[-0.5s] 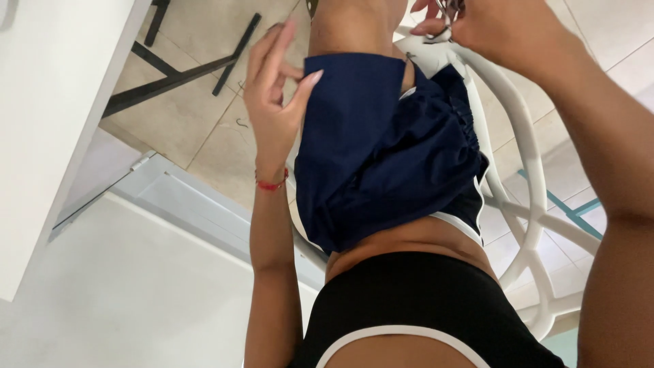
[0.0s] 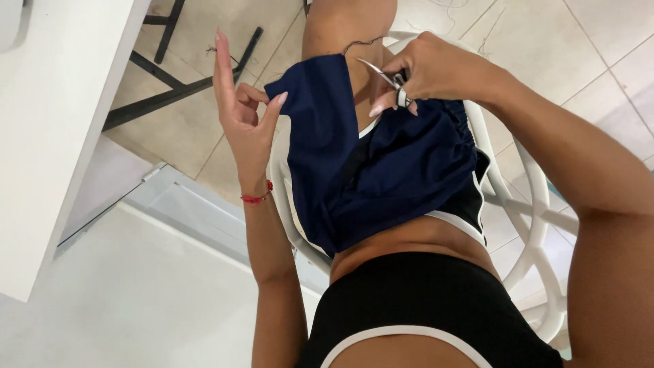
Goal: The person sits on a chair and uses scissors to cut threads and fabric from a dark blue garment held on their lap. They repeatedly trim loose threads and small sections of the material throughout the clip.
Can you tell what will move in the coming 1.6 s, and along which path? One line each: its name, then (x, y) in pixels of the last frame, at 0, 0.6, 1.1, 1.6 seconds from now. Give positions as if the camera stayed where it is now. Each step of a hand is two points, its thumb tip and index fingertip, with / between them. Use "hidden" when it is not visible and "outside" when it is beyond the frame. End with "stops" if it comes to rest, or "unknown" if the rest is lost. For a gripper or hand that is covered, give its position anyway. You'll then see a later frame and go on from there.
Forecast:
dark blue garment: (378, 164) (376, 161) (371, 169) (370, 175)
small metal scissors: (391, 82) (379, 71) (361, 82) (359, 84)
left hand: (284, 89)/(216, 44) (286, 89)/(217, 41) (303, 100)/(252, 48) (311, 109)/(273, 68)
right hand: (372, 113)/(390, 108) (361, 104)/(374, 103) (350, 124)/(380, 93) (349, 119)/(376, 99)

